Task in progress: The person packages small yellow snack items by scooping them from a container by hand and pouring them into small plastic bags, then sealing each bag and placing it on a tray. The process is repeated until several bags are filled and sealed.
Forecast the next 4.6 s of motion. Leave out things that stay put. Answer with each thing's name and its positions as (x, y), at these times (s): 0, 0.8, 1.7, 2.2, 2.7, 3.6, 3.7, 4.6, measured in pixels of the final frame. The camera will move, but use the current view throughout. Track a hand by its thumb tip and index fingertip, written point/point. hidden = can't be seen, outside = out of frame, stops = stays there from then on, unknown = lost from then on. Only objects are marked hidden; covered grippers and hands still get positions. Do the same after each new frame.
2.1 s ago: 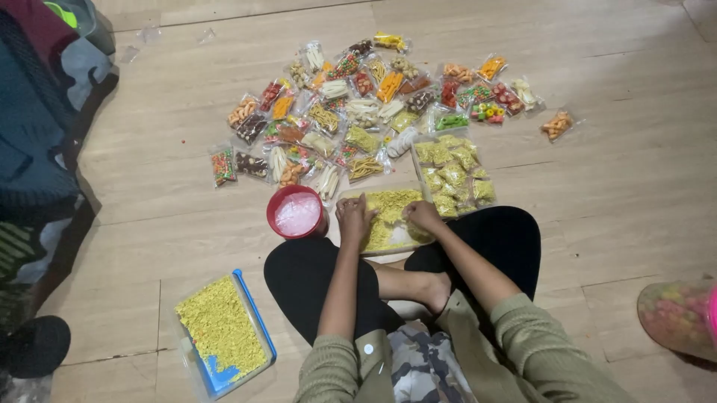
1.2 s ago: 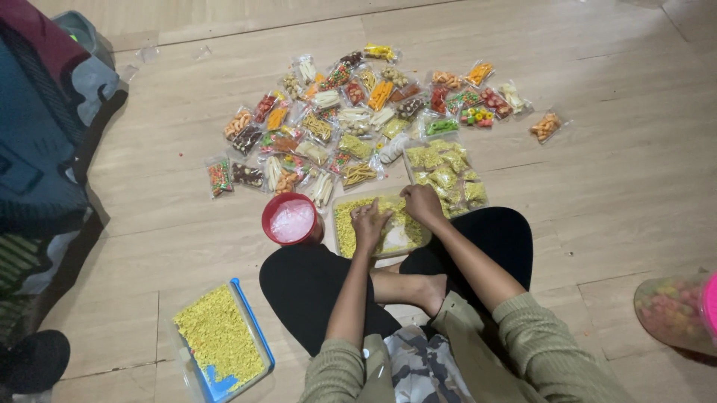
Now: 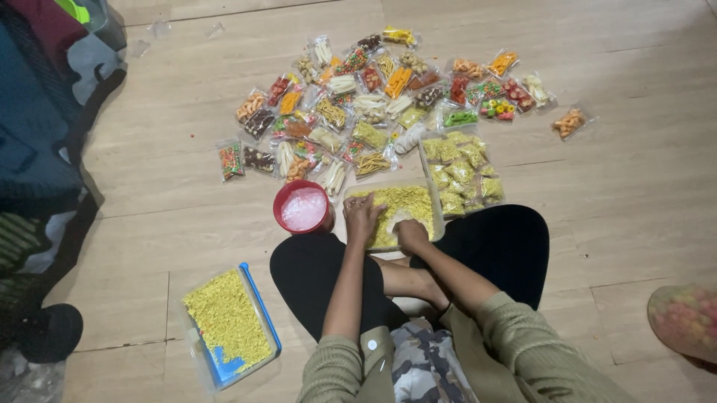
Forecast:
small clear plastic bag of yellow snacks: (398, 224) (421, 219) (419, 218) (417, 218) (415, 214) (388, 219) (389, 219) (394, 215)
left hand: (386, 207)/(374, 194) (387, 209)/(374, 195) (399, 209)/(387, 194) (400, 217)/(389, 197) (389, 207)/(378, 202) (384, 203)/(381, 198) (385, 203)/(382, 198) (395, 210)/(388, 201)
right hand: (399, 236)/(394, 234) (416, 200)/(413, 201) (411, 193)/(406, 194) (412, 200)/(408, 202) (415, 199)/(407, 197) (393, 219)/(394, 212) (392, 217)/(397, 205) (399, 203)/(398, 198)

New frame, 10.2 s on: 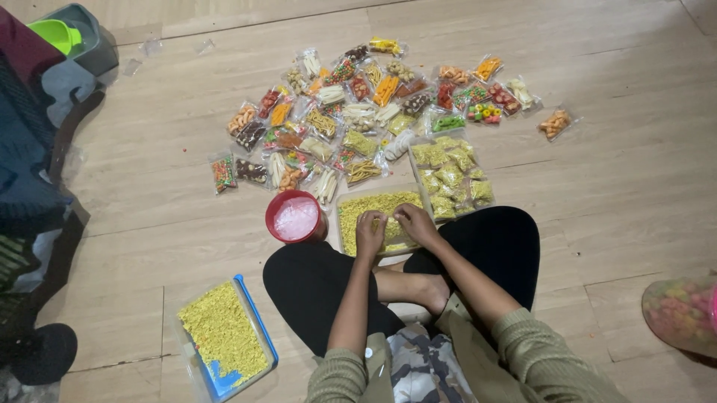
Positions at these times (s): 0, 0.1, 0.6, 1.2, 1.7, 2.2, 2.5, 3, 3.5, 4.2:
small clear plastic bag of yellow snacks: (392, 227) (390, 226) (385, 219) (408, 200) (459, 170) stops
left hand: (387, 217)/(385, 218) (386, 217)/(383, 218) (373, 210)/(372, 208) (383, 211)/(370, 204) (381, 214)/(377, 209) (381, 215)/(378, 211) (392, 233)/(385, 228) (397, 244)/(395, 238) (389, 224)/(385, 226) (318, 218)/(308, 213)
right hand: (395, 217)/(394, 214) (394, 216)/(393, 210) (381, 227)/(388, 218) (405, 206)/(414, 201) (456, 184)/(472, 165) (401, 236)/(405, 219) (409, 240)/(411, 233) (413, 244)/(416, 239) (405, 235)/(407, 231) (403, 235)/(407, 232)

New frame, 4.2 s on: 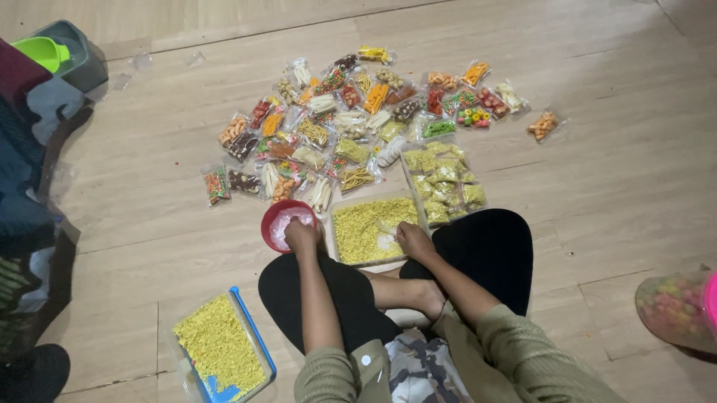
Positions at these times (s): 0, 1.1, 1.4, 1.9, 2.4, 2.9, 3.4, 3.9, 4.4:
small clear plastic bag: hidden (357, 221) (393, 237) (392, 233) (387, 236) (385, 236) (386, 237) (385, 236) (390, 233)
left hand: (312, 226)/(302, 222) (350, 218)/(353, 221) (384, 231)/(388, 228) (388, 235)/(381, 225) (373, 225)/(374, 227) (369, 223)/(368, 220) (369, 225)/(366, 222) (368, 223)/(367, 223) (384, 229)/(377, 219)
right hand: (397, 240)/(400, 237) (398, 231)/(396, 227) stops

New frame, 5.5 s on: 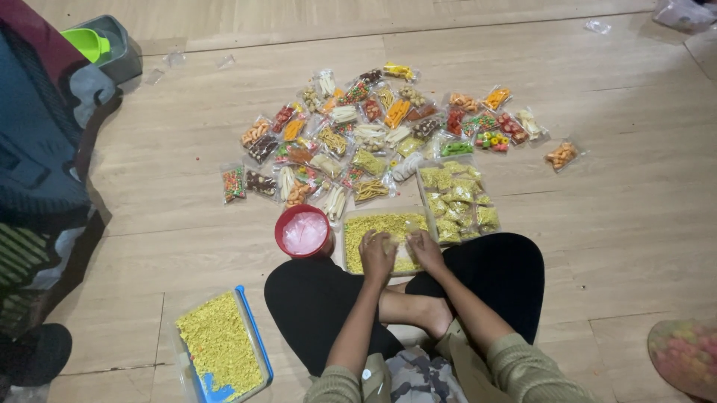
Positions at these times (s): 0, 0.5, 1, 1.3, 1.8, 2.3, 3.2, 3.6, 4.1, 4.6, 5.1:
small clear plastic bag: (403, 251) (403, 252) (399, 257) (398, 256) (397, 256) (398, 255) (402, 257) (411, 253) (414, 251) (415, 250) (418, 245)
left hand: (396, 247)/(390, 238) (391, 244)/(382, 234) (387, 246)/(384, 235) (386, 246)/(383, 234) (384, 244)/(382, 233) (383, 240)/(380, 231) (382, 242)/(381, 232) (391, 246)/(390, 235) (403, 248)/(394, 236) (408, 248)/(394, 234) (397, 236)/(383, 226)
right hand: (405, 238)/(411, 233) (415, 247)/(409, 242) (407, 262)/(399, 260) (406, 255)/(398, 251) (403, 261)/(394, 259) (402, 247)/(398, 242) (408, 249)/(400, 247) (413, 240)/(406, 237) (413, 236)/(406, 235) (412, 234)/(405, 233) (418, 225)/(413, 224)

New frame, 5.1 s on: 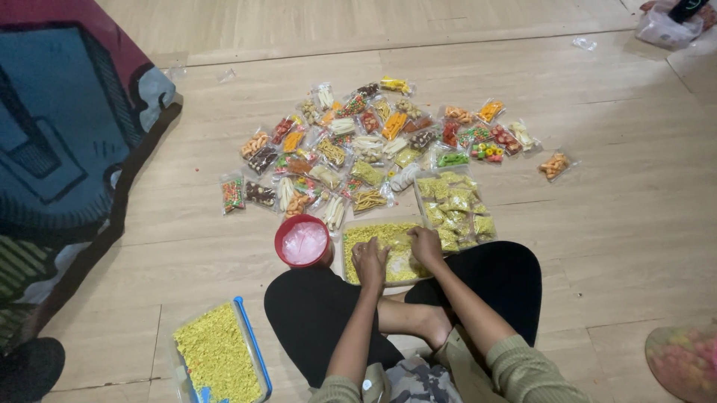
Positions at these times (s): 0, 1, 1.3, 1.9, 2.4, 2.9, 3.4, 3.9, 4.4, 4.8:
small clear plastic bag: (413, 256) (384, 270) (404, 264) (416, 257) (415, 256) (414, 256) (402, 268) (400, 269) (389, 270) (398, 264)
left hand: (392, 248)/(378, 238) (385, 251)/(369, 234) (375, 252)/(364, 233) (402, 254)/(391, 239) (397, 253)/(386, 238) (392, 250)/(381, 238) (386, 241)/(374, 229) (385, 246)/(363, 228) (382, 245)/(367, 230) (381, 247)/(366, 234)
right hand: (412, 237)/(407, 235) (389, 276)/(387, 275) (398, 254)/(396, 255) (407, 238)/(404, 238) (408, 234)/(404, 235) (404, 234)/(399, 230) (413, 267)/(412, 267) (407, 264)/(405, 262) (391, 276)/(387, 275) (401, 258)/(397, 260)

